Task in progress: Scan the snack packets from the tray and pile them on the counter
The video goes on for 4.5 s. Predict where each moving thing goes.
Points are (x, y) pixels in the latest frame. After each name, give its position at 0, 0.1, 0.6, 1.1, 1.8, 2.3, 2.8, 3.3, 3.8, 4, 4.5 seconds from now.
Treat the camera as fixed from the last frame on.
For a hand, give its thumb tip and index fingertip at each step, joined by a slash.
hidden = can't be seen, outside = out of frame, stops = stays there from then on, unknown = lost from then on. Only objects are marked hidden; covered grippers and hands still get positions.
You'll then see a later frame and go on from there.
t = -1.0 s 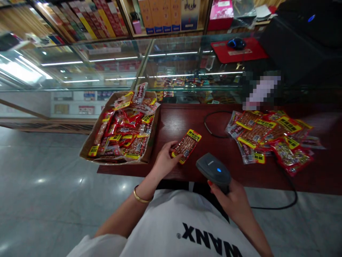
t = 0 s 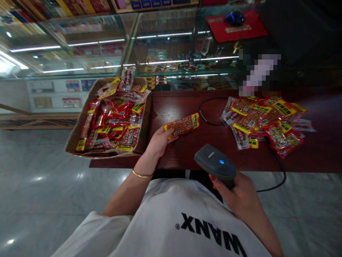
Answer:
gray barcode scanner: (215, 163) (215, 164) (223, 165) (233, 170) (270, 184) (252, 174) (201, 156) (210, 155) (222, 158) (226, 162) (220, 161)
yellow-ended snack stick packet: (182, 126) (182, 126) (183, 127) (186, 127) (298, 104) (289, 109) (289, 109) (289, 109) hidden hidden hidden
small red snack packet: hidden hidden hidden hidden hidden hidden hidden (106, 115) (155, 124) (185, 131) (185, 135)
left hand: (175, 129)/(175, 126) (175, 128)/(175, 126) (177, 129)/(177, 126) (178, 129)/(180, 125) (295, 105)/(300, 102) (244, 112)/(243, 102) (111, 124)/(105, 108) (102, 127)/(105, 117) (143, 131)/(149, 120) (172, 134)/(179, 132) (181, 140)/(178, 126)
right hand: (213, 177)/(211, 176) (213, 178)/(212, 177) (219, 180)/(217, 182) (230, 185)/(227, 185) (267, 196)/(260, 193) (247, 186)/(242, 183) (201, 169)/(197, 163) (209, 167)/(204, 163) (220, 170)/(216, 167) (222, 173)/(219, 172) (219, 173)/(215, 168)

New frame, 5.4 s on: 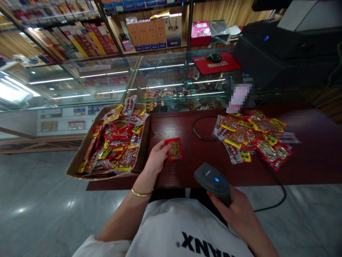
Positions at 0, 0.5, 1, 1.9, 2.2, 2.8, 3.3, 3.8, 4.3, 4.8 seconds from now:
gray barcode scanner: (213, 181) (217, 184) (223, 181) (249, 183) (256, 188) (223, 172) (215, 172) (223, 174) (216, 176) (215, 179)
small red snack packet: (173, 149) (173, 146) (190, 146) (228, 142) (266, 118) hidden hidden hidden hidden hidden
small red snack packet: hidden hidden hidden hidden hidden (117, 136) (114, 137) (181, 157) (172, 144) (171, 143)
left hand: (175, 144)/(173, 143) (172, 142)/(170, 141) (189, 141)/(188, 138) (225, 138)/(220, 132) (257, 116)/(256, 111) (124, 139)/(126, 131) (106, 134)/(112, 129) (176, 162)/(178, 157) (175, 149)/(175, 147) (174, 148)/(174, 146)
right hand: (213, 193)/(210, 189) (215, 197)/(213, 195) (223, 193)/(219, 189) (244, 194)/(240, 191) (251, 197)/(247, 198) (216, 183)/(217, 183) (209, 185)/(211, 182) (218, 186)/(218, 184) (213, 188)/(212, 188) (211, 191)/(213, 195)

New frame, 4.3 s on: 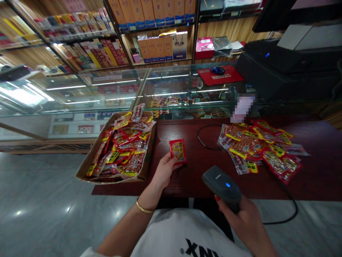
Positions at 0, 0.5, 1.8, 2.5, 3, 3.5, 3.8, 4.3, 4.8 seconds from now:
gray barcode scanner: (222, 186) (221, 189) (241, 199) (233, 191) (294, 217) (273, 208) (234, 187) (217, 185) (224, 186)
small red snack packet: (178, 151) (177, 150) (193, 148) (198, 151) (282, 163) (315, 157) stops
left hand: (181, 157)/(181, 154) (180, 155)/(179, 153) (197, 154)/(195, 151) (202, 157)/(202, 154) (290, 168)/(282, 165) (259, 160)/(258, 152) (139, 151)/(141, 144) (138, 169)/(132, 160) (117, 159)/(118, 159)
right hand: (219, 198)/(218, 198) (217, 201)/(219, 206) (238, 211)/(234, 211) (237, 206)/(231, 201) (280, 221)/(275, 234) (267, 217)/(259, 220) (227, 200)/(227, 200) (211, 199)/(211, 195) (218, 199)/(219, 197)

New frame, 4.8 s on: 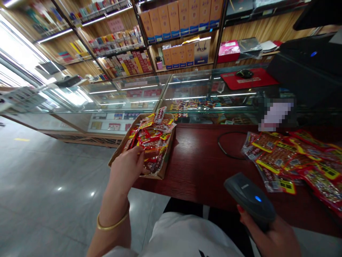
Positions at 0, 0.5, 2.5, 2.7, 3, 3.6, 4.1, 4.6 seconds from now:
gray barcode scanner: (250, 199) (247, 200) (279, 220) (254, 205) (238, 198) (243, 202) (246, 206) (238, 203)
wide yellow-ended snack packet: (152, 153) (201, 152) (262, 152) stops
slim clear snack packet: hidden hidden hidden hidden (158, 149) (163, 145) (204, 159) (200, 154)
left hand: (143, 153)/(143, 154) (200, 159)/(199, 154) (234, 152)/(237, 144) (171, 148)/(174, 143) (162, 148)/(160, 143) (152, 145)/(154, 147) (197, 159)/(197, 157) (192, 154)/(194, 153)
right hand: (241, 212)/(241, 211) (242, 213)/(241, 213) (266, 231)/(265, 230) (249, 219)/(250, 215) (233, 210)/(232, 205) (238, 212)/(238, 208) (242, 218)/(240, 216) (235, 216)/(234, 218)

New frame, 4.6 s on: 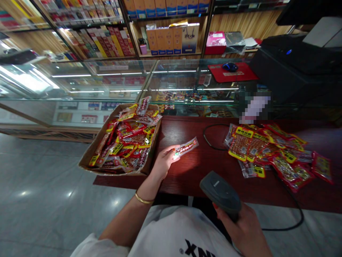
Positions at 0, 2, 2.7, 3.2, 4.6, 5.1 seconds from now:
gray barcode scanner: (220, 193) (265, 205) (213, 182) (220, 184) (225, 184) (221, 184)
slim clear snack packet: (185, 148) (314, 163) stops
large red and yellow snack packet: hidden hidden (132, 140) (133, 140) (130, 151) (123, 148)
small clear snack packet: hidden hidden hidden hidden (103, 139) (107, 133)
left hand: (177, 149)/(179, 147) (242, 154)/(244, 149) (124, 150)/(120, 138) (121, 153)/(114, 143) (109, 136)/(106, 130) (112, 135)/(109, 134)
right hand: (217, 206)/(216, 207) (257, 211)/(254, 218) (207, 195)/(206, 192) (213, 198)/(212, 195) (218, 196)/(217, 195) (214, 195)/(214, 194)

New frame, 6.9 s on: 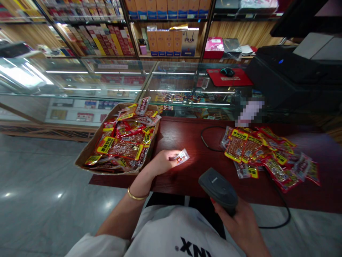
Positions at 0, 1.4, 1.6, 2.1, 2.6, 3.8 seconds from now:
gray barcode scanner: (219, 188) (234, 189) (222, 185) (225, 186) (231, 188) (240, 207)
large red and yellow snack packet: (122, 148) (122, 148) (122, 148) (123, 144) (105, 142) (105, 142)
small clear snack packet: (180, 157) (282, 163) stops
narrow yellow-ended snack packet: hidden hidden hidden hidden (171, 155) (180, 165)
left hand: (184, 163)/(188, 157) (139, 138)/(142, 131) (121, 152)/(119, 137) (121, 151)/(118, 143) (175, 145)/(181, 148) (182, 151)/(190, 158)
right hand: (215, 201)/(214, 200) (225, 199)/(222, 198) (213, 196)/(214, 193) (217, 197)/(216, 195) (223, 200)/(221, 196) (234, 218)/(231, 212)

